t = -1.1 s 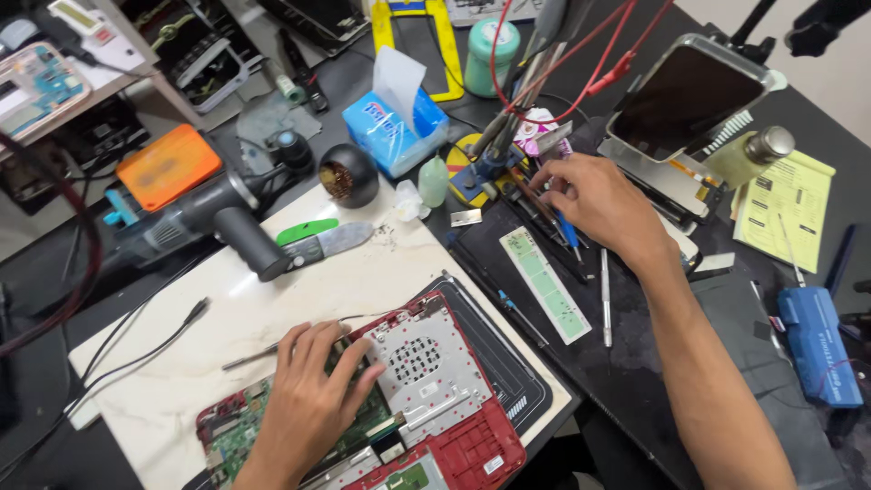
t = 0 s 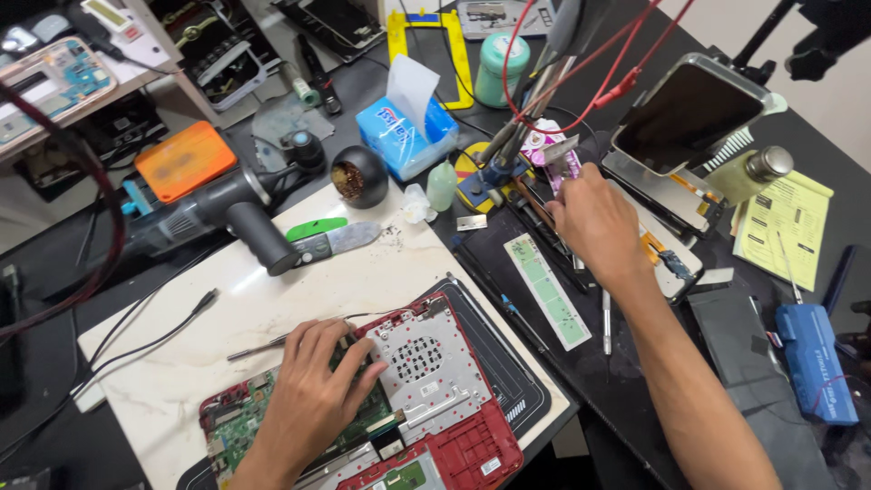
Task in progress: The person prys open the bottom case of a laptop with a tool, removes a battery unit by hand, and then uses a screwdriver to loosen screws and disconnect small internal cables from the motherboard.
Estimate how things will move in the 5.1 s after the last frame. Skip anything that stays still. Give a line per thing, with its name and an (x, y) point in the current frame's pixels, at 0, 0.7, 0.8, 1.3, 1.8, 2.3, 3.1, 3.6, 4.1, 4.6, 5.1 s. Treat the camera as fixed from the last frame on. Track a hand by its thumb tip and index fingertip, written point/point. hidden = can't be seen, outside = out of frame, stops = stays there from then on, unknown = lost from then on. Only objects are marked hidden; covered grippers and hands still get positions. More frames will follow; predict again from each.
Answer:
black plastic pry tool: hidden hidden hidden (343, 413) (262, 429) (258, 426) (260, 423) (304, 384) (316, 382) (311, 386) (275, 328)
left hand: (380, 368)/(365, 343) (383, 358)/(369, 338) (386, 358)/(373, 335) (308, 445)/(299, 433) (206, 477)/(193, 449) (207, 476)/(191, 443) (206, 474)/(189, 444) (218, 460)/(202, 429) (224, 435)/(204, 428) (201, 414)/(192, 414) (162, 432)/(163, 421)
right hand: (551, 205)/(560, 202) (535, 212)/(545, 201) (519, 231)/(528, 217) (368, 433)/(353, 404) (289, 443)/(260, 417) (273, 443)/(258, 425) (263, 439)/(259, 426) (291, 406)/(281, 385) (309, 400)/(299, 379) (303, 405)/(292, 383) (286, 344)/(271, 336)

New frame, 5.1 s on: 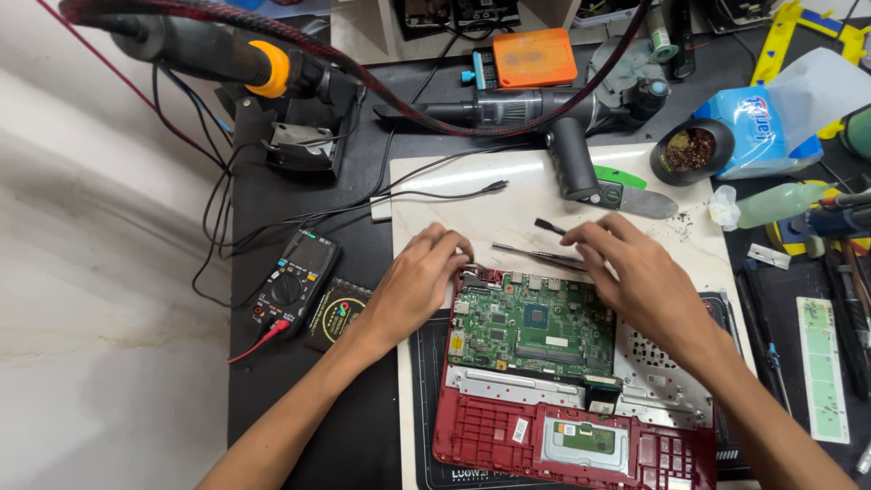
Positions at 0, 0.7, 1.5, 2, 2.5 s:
red laptop chassis with motherboard: (574, 380) (574, 380) (563, 375) (597, 367) (606, 371)
left hand: (460, 259)/(464, 251) (471, 265)/(478, 256) (497, 355)/(485, 301) (476, 299)/(473, 268) (467, 288)/(473, 270)
right hand: (588, 255)/(572, 241) (662, 360)/(646, 326) (732, 396)/(734, 378) (771, 323)/(784, 310) (773, 313)/(796, 290)

